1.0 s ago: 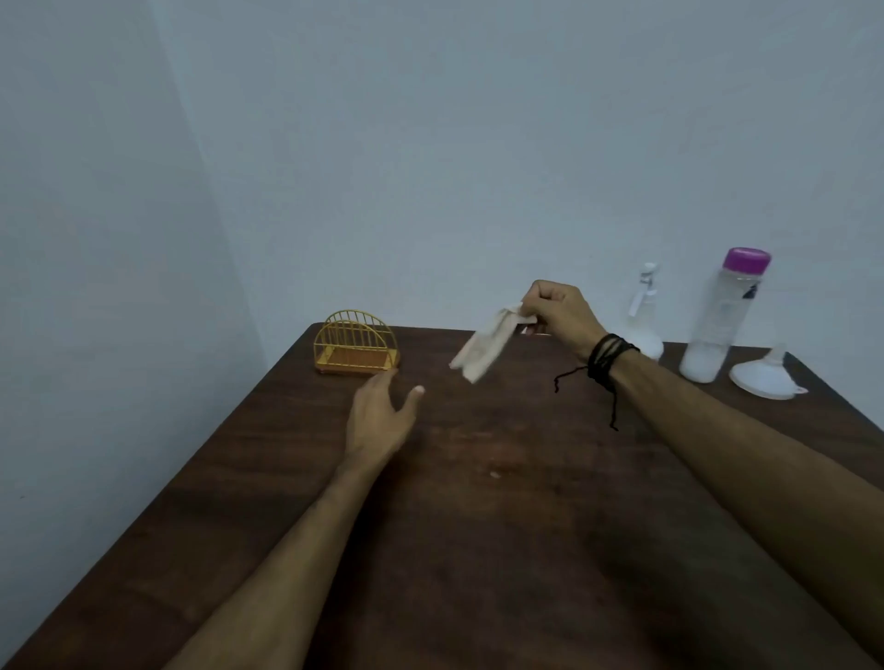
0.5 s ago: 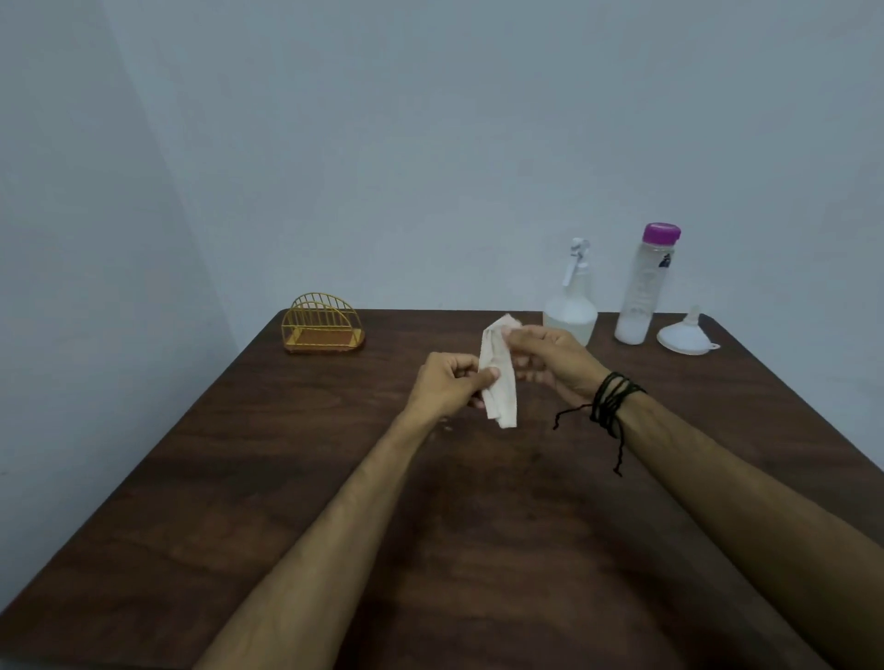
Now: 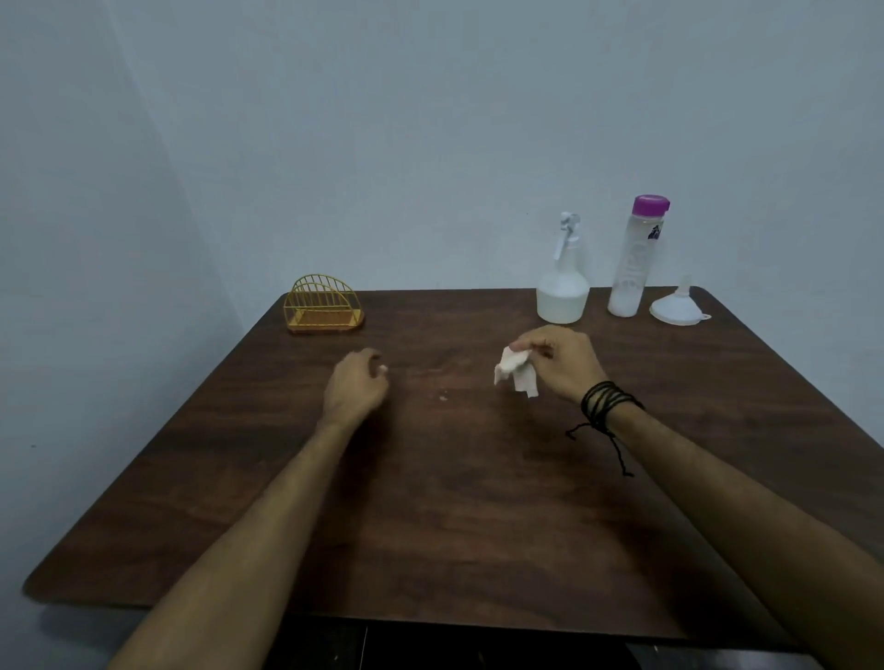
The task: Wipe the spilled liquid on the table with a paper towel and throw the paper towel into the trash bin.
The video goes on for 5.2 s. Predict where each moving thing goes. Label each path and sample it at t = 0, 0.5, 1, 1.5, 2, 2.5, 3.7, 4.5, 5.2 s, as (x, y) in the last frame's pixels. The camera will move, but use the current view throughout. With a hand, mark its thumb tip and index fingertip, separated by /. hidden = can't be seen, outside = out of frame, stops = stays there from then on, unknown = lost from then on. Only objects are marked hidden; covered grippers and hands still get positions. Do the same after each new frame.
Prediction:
white paper towel: (517, 369) (463, 415) (431, 419) (441, 384) (428, 386) (453, 391) (521, 376) (472, 418) (412, 422)
right hand: (533, 354)/(516, 349) (477, 413)/(461, 431) (435, 406)/(422, 404) (443, 389)/(450, 397) (432, 386)/(430, 389) (468, 383)/(450, 382) (532, 379)/(520, 376) (484, 424)/(469, 420) (423, 424)/(407, 421)

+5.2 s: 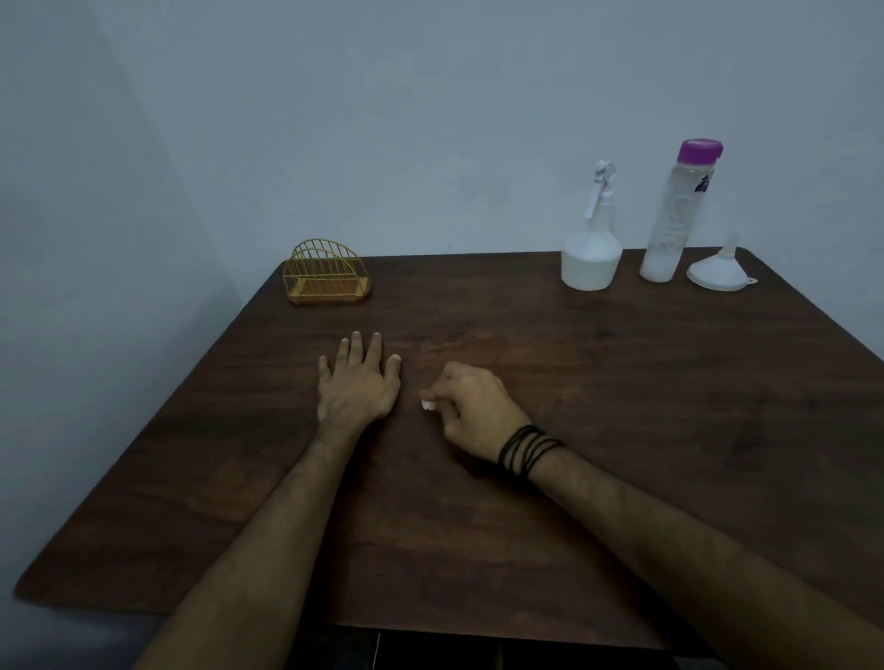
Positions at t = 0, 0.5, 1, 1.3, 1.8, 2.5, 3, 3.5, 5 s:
white paper towel: (430, 403) (430, 378) (453, 338) (448, 330) (424, 335) (515, 333) (445, 384) (426, 329) (744, 448)
left hand: (394, 354)/(373, 331) (394, 355)/(375, 330) (394, 354)/(374, 330) (392, 353)/(374, 330) (386, 355)/(373, 329) (390, 354)/(374, 330) (391, 355)/(375, 329) (391, 355)/(375, 330) (660, 429)/(622, 386)
right hand: (442, 406)/(424, 402) (443, 375)/(426, 374) (465, 339)/(450, 332) (459, 332)/(447, 325) (436, 335)/(420, 331) (526, 336)/(510, 330) (462, 386)/(442, 385) (435, 333)/(423, 326) (727, 437)/(734, 430)

